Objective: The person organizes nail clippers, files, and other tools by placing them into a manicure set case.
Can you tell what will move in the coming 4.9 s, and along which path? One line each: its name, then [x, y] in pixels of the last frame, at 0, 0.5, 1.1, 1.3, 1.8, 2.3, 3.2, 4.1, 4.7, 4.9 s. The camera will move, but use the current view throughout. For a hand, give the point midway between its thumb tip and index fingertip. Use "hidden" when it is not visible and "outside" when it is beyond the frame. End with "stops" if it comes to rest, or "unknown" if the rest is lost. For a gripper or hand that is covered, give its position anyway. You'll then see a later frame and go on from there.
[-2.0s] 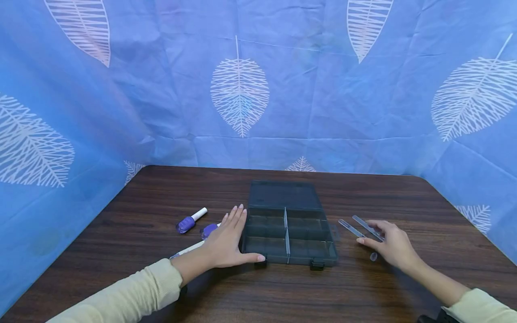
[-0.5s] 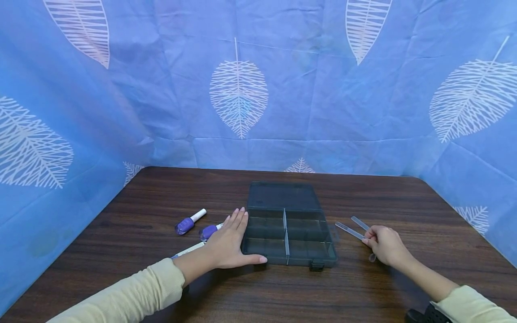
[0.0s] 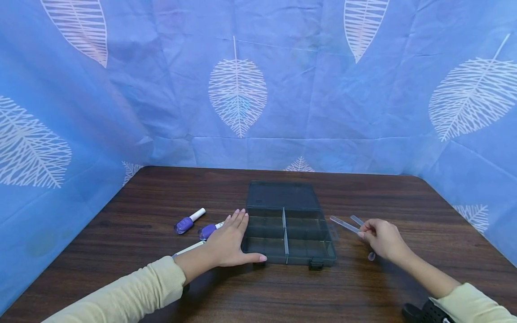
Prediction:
clear glass nail file: [347, 225] [338, 213] [309, 214] [303, 217] [302, 222] stops
right hand: [367, 234] [358, 222] [328, 217] [321, 218] [318, 224] [321, 215] [375, 222] [388, 237] stops

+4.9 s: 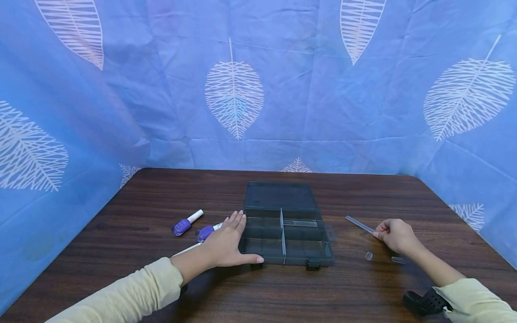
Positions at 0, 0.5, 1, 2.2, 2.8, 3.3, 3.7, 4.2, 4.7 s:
clear glass nail file: [363, 226] [356, 219] [343, 213] [300, 225] stops
right hand: [383, 233] [376, 226] [363, 222] [319, 224] [318, 230] [317, 223] [329, 220] [352, 228] [373, 249]

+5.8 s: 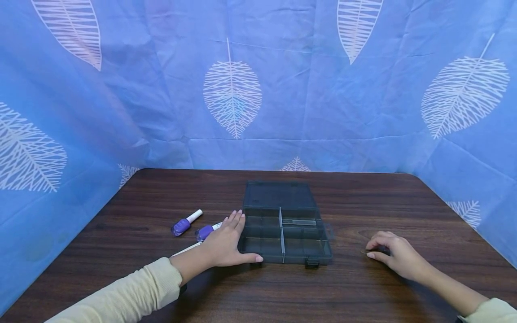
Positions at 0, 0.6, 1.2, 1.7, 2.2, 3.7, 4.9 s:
small rounded clear nail tip: [368, 253] [363, 249] [345, 237] [324, 234] [298, 240] [294, 251] [294, 251]
right hand: [373, 253] [373, 251] [356, 241] [334, 238] [307, 243] [322, 231] [384, 237]

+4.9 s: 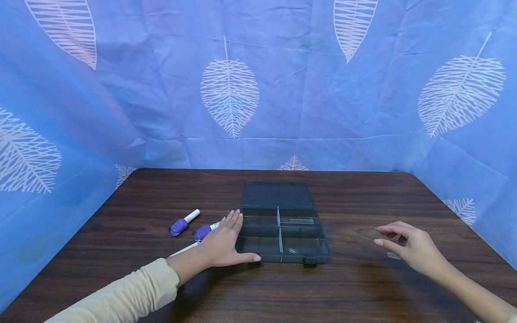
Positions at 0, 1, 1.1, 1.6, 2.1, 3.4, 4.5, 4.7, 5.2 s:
long clear nail tip: [393, 256] [394, 255] [394, 255] [384, 249] [370, 238] [308, 236] [304, 246] stops
right hand: [382, 236] [402, 257] [402, 257] [394, 251] [380, 241] [316, 238] [309, 233] [315, 227] [321, 239]

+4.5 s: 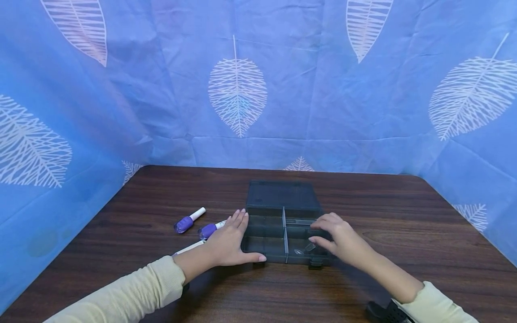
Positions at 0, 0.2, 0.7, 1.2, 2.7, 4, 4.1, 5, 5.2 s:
purple nail polish bottle with white cap: [212, 229] [212, 229] [212, 229] hidden [215, 227] [239, 222] [243, 223] [266, 240] [265, 241]
right hand: [316, 235] [322, 229] [328, 241] stops

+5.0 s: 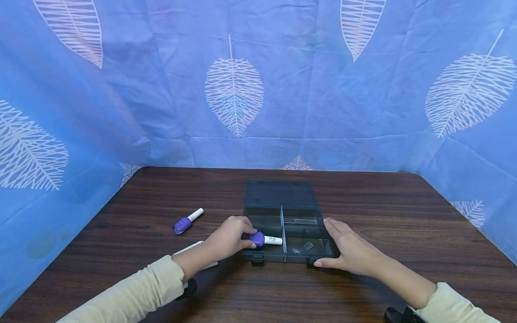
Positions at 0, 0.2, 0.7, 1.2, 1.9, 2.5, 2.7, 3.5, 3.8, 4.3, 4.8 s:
purple nail polish bottle with white cap: [187, 221] [187, 221] [187, 221] [187, 221] [187, 221] [187, 223] [187, 223] [193, 219] [199, 219] [212, 222] [228, 224]
left hand: [262, 239] [262, 242] [260, 245] [249, 232] [206, 222] [189, 227] [187, 228] [190, 221] [196, 222] [210, 225] [225, 228]

